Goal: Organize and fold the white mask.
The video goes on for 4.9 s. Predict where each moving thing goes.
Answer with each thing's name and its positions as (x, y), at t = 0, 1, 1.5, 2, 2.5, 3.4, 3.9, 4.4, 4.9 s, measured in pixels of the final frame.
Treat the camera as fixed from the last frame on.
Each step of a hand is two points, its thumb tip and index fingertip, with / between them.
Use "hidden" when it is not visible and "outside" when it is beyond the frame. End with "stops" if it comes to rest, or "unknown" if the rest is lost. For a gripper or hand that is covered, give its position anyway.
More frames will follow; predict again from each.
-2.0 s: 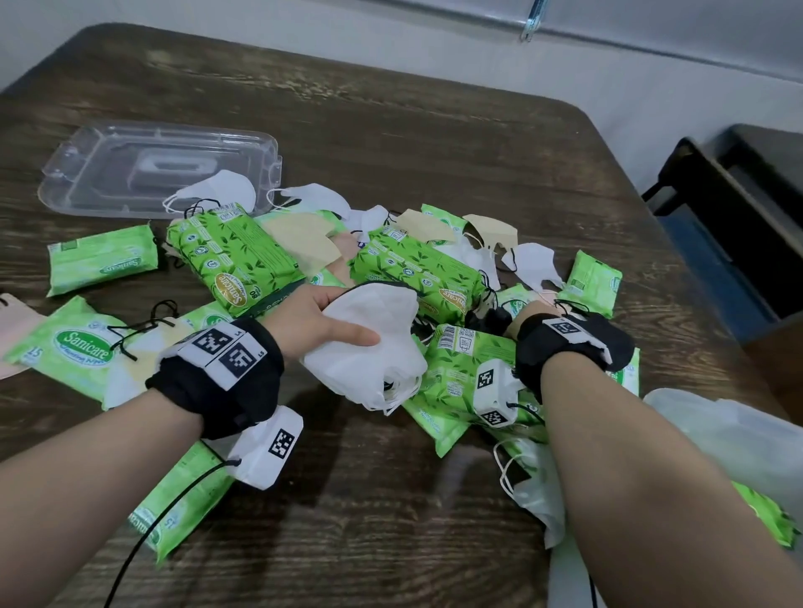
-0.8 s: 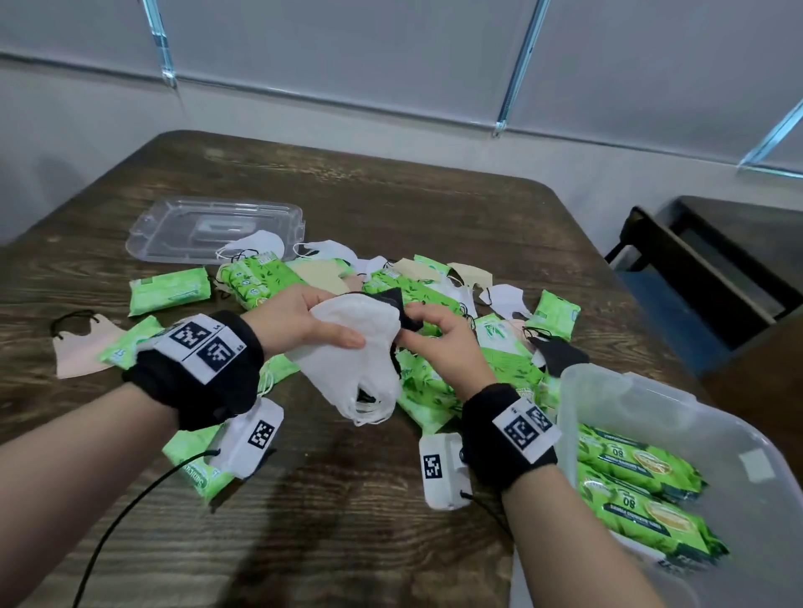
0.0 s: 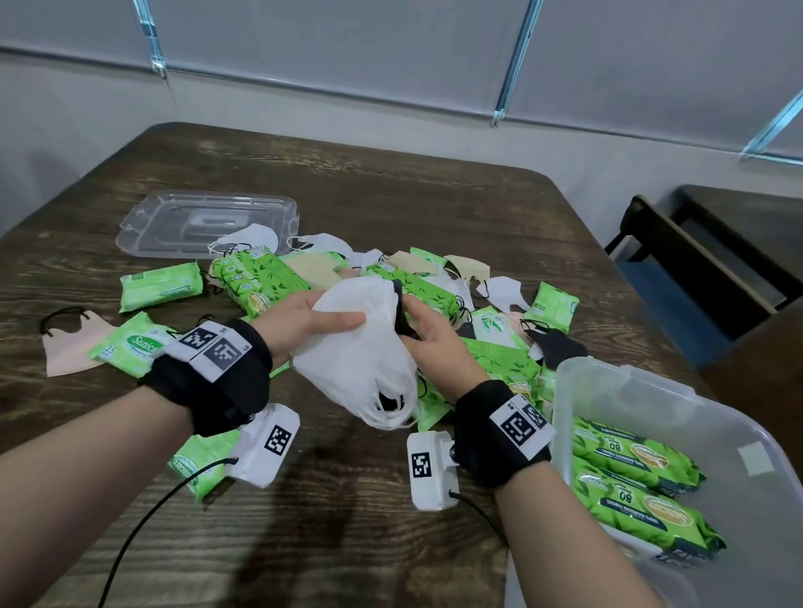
stack of white masks: (359, 350) (363, 365) (381, 361) (363, 376) (349, 324) (356, 338) (356, 335) (354, 345) (342, 342)
black mask: hidden hidden hidden hidden hidden (458, 338) (456, 338) (451, 325) (428, 278)
left hand: (364, 327)/(369, 318) (383, 333)/(376, 323) (350, 394)/(379, 303) (370, 373)/(370, 344) (357, 323)/(353, 315) (360, 331)/(363, 326) (360, 332)/(364, 326) (354, 344)/(361, 334) (332, 342)/(351, 319)
right hand: (381, 339)/(373, 299) (367, 347)/(356, 332) (384, 341)/(376, 327) (363, 379)/(365, 347) (453, 306)/(450, 315) (464, 360)/(467, 367) (464, 354)/(469, 345) (458, 326)/(461, 322) (425, 292)/(422, 273)

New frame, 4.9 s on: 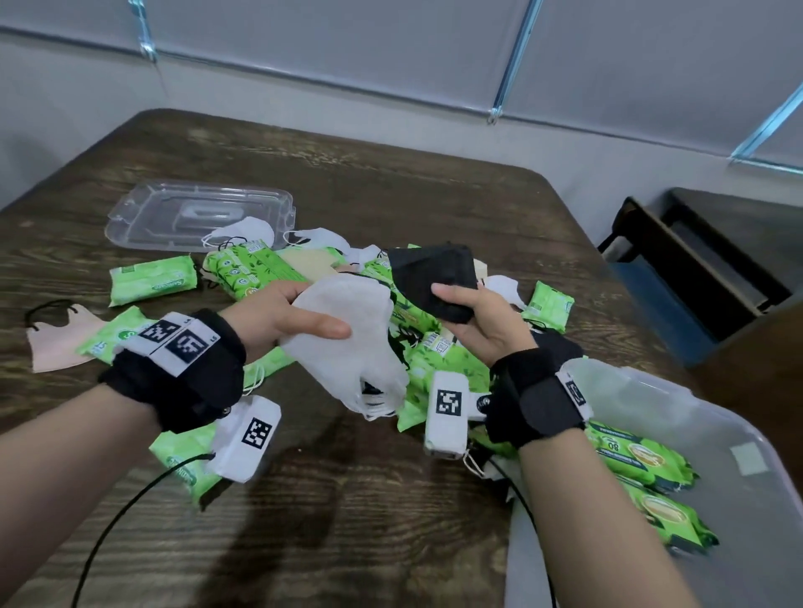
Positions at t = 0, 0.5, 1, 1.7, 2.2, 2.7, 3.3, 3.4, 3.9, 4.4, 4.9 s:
stack of white masks: (351, 342) (326, 399) (305, 404) (351, 368) (347, 385) (332, 421) (318, 363) (317, 360) (315, 308) (307, 282) (327, 313)
black mask: (434, 277) (371, 330) (357, 362) hidden hidden hidden hidden hidden hidden hidden hidden
large green wipes pack: (449, 366) (449, 366) (449, 366) (449, 366) (449, 366) (449, 366) (424, 378) (430, 375) (374, 392) (325, 432) (335, 441)
left hand: (344, 344)/(359, 319) (339, 395)/(339, 367) (330, 399)/(329, 377) (364, 358)/(363, 328) (353, 378)/(354, 327) (334, 420)/(339, 387) (324, 367)/(312, 345) (324, 362)/(313, 340) (322, 308)/(315, 285) (307, 278)/(301, 263) (333, 314)/(330, 296)
right hand: (431, 291)/(428, 272) (371, 361)/(385, 329) (353, 378)/(350, 376) (367, 349)/(353, 344) (356, 356)/(346, 345) (338, 410)/(348, 409) (385, 390)/(435, 331) (415, 409)/(462, 337) (370, 424)/(419, 352) (300, 424)/(349, 379) (407, 382)/(427, 372)

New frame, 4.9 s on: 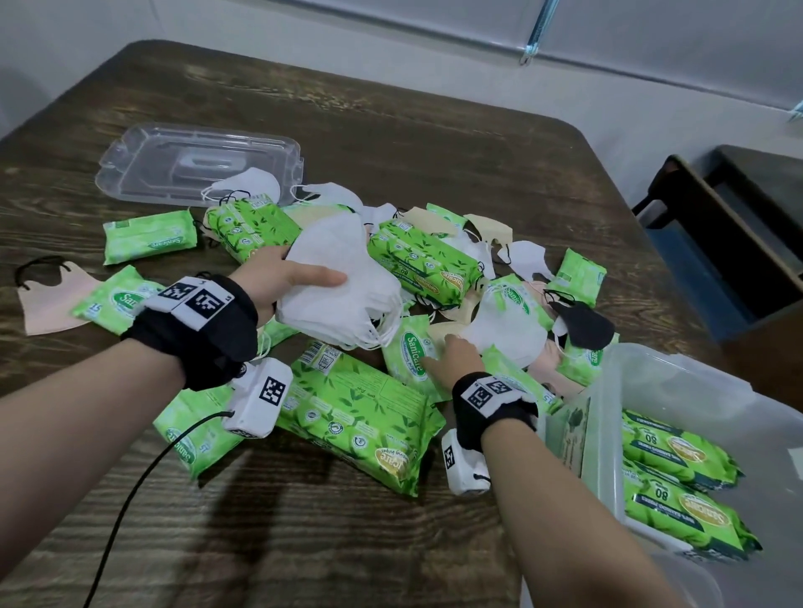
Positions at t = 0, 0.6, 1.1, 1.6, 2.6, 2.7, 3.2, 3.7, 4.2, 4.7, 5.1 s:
stack of white masks: (339, 283) (340, 304) (287, 290) (303, 314) (320, 279) (322, 275) (326, 318) (328, 316) (325, 328) (328, 323) (338, 329)
beige mask: (449, 332) (440, 317) (463, 364) hidden (360, 397) (364, 387) (389, 403) (379, 419) (378, 423) (385, 410) (393, 403)
left hand: (347, 287)/(341, 262) (335, 313)/(357, 273) (288, 275)/(319, 218) (339, 312)/(357, 234) (350, 279)/(358, 218) (357, 278)/(356, 218) (357, 282)/(343, 257) (371, 303)/(383, 242) (377, 310)/(373, 278) (379, 292)/(349, 270) (373, 301)/(376, 270)
right hand: (423, 357)/(444, 346) (442, 301)/(453, 311) (446, 283)/(440, 278) (365, 335)/(347, 315) (391, 289)/(382, 268) (393, 284)/(384, 265) (397, 262)/(388, 260) (395, 276)/(379, 277) (397, 274)/(377, 282) (399, 275)/(382, 280) (404, 292)/(389, 299)

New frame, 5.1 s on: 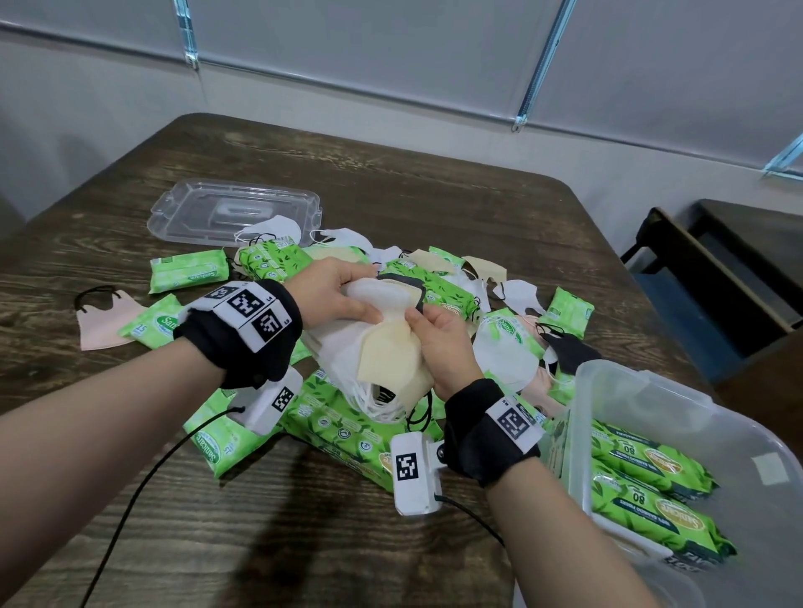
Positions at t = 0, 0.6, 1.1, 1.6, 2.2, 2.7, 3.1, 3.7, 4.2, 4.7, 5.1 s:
stack of white masks: (351, 338) (344, 390) (357, 361) (340, 408) (340, 408) (340, 408) (340, 408) (340, 408) (340, 408) (342, 409) (347, 381)
beige mask: (394, 355) (449, 334) (447, 333) (440, 337) (418, 308) (393, 341) (393, 338) (389, 332) (419, 324) stops
left hand: (381, 318)/(384, 294) (368, 377)/(355, 360) (373, 359)/(376, 339) (363, 342)/(363, 284) (403, 271)/(394, 268) (410, 322)/(412, 289) (414, 313)/(400, 294) (411, 302)/(398, 281) (366, 355)/(347, 350) (342, 403)/(313, 368) (346, 382)/(349, 365)
right hand: (406, 312)/(394, 318) (476, 310)/(477, 325) (477, 308)/(470, 319) (467, 308)/(467, 321) (454, 309)/(456, 329) (419, 314)/(415, 318) (419, 303)/(410, 306) (426, 284)/(395, 298) (428, 321)/(433, 312) (427, 323)/(434, 313) (428, 328)/(435, 307)

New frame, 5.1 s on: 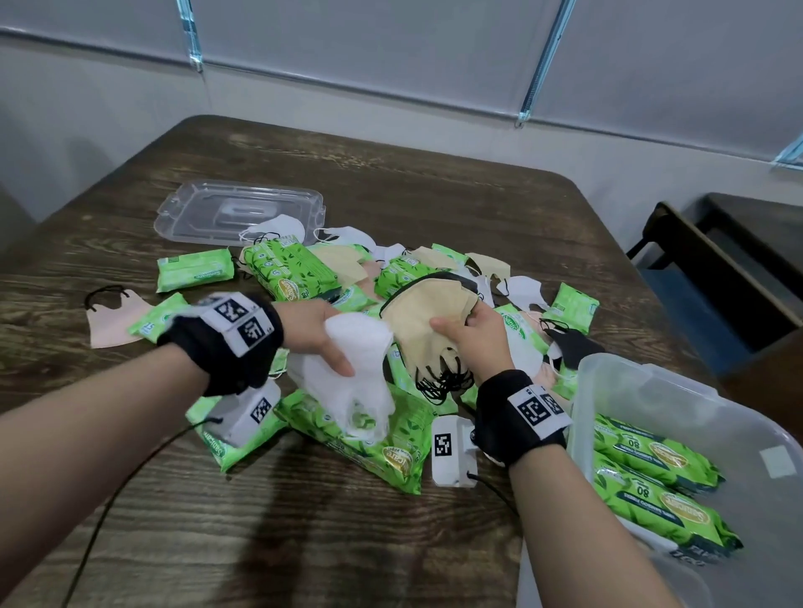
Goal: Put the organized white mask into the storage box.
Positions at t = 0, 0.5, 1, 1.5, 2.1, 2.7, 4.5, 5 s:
stack of white masks: (348, 372) (415, 333) (531, 425) (714, 548) (602, 601) outside hidden outside
left hand: (348, 376)/(352, 359) (444, 299)/(432, 265) (550, 357)/(515, 295) (660, 514)/(662, 436) (621, 510)/(642, 467) (595, 444)/(611, 437) (588, 428)/(604, 429) (643, 438)/(624, 431)
right hand: (430, 322)/(437, 302) (420, 310)/(421, 287) (519, 369)/(515, 358) (702, 555)/(667, 500) outside/(605, 581) outside/(601, 557) unknown

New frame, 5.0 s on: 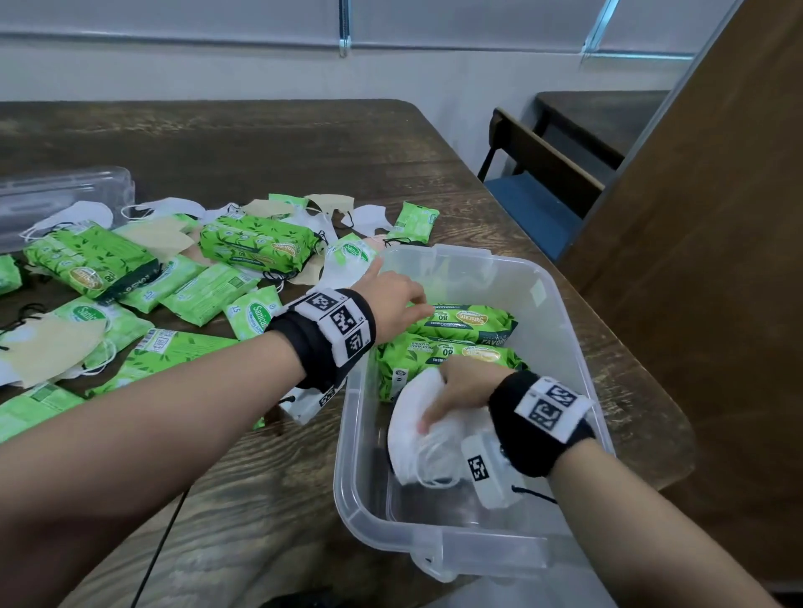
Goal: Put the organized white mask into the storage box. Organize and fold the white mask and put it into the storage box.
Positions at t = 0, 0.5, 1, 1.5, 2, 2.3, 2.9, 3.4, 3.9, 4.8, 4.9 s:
stack of white masks: (425, 431) (436, 342) (441, 456) (436, 468) (430, 444) stops
clear plastic storage box: (470, 406) (470, 406) (470, 406) (470, 406) (470, 406) (497, 398) (500, 367) (504, 365) (461, 348) stops
single white mask: hidden hidden hidden hidden (357, 354) (357, 354) (376, 341) (344, 335) (280, 209) (187, 275) (177, 264)
left hand: (429, 306)/(422, 307) (437, 333)/(438, 299) (418, 302)/(420, 288) (406, 300)/(415, 297) (322, 268)/(330, 264) (295, 299)/(293, 295) (373, 356)/(384, 322) (348, 314)/(346, 316) (274, 227)/(269, 230) (223, 262)/(223, 258) (218, 257)/(210, 257)
right hand: (415, 426)/(429, 409) (433, 355)/(427, 318) (453, 458)/(435, 402) (462, 493)/(474, 446) (373, 278)/(392, 305) (366, 294)/(373, 295) (387, 286)/(399, 282) (396, 281)/(403, 275) (335, 202)/(379, 256) (269, 301)/(263, 285) (290, 293)/(288, 291)

